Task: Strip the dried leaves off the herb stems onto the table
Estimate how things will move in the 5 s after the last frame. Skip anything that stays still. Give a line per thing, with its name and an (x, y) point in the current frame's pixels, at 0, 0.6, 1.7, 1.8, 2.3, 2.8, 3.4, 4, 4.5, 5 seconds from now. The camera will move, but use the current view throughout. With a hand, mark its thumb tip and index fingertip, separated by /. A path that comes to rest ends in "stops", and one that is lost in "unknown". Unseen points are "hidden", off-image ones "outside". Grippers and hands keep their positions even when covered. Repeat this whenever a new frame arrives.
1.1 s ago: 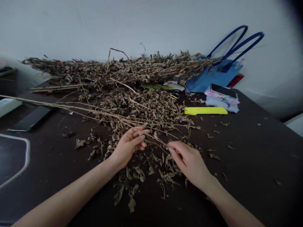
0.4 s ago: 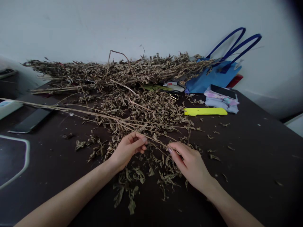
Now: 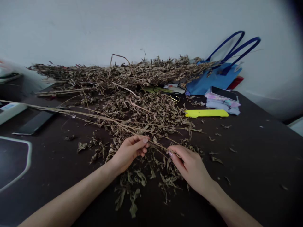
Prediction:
long branched dried herb stem: (108, 119) (109, 119) (107, 112) (110, 108) (113, 106) (111, 113) stops
left hand: (147, 140)/(149, 141) (149, 148)/(151, 148) (98, 112)/(93, 110) (99, 107)/(93, 105) (104, 103)/(100, 100) (124, 122)/(122, 112) (159, 141)/(160, 139) (158, 149)/(163, 137) (161, 148)/(166, 148) (156, 147)/(155, 147)
right hand: (173, 153)/(168, 152) (176, 151)/(171, 148) (185, 147)/(180, 144) (186, 147)/(181, 144) (184, 149)/(179, 146) (179, 151)/(174, 150) (173, 155)/(168, 149) (172, 154)/(168, 152) (171, 155)/(167, 153) (173, 152)/(169, 151)

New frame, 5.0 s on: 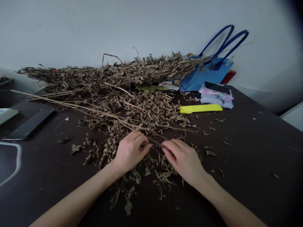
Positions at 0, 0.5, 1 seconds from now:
left hand: (149, 144)/(148, 144) (150, 142)/(151, 137) (146, 140)/(149, 141)

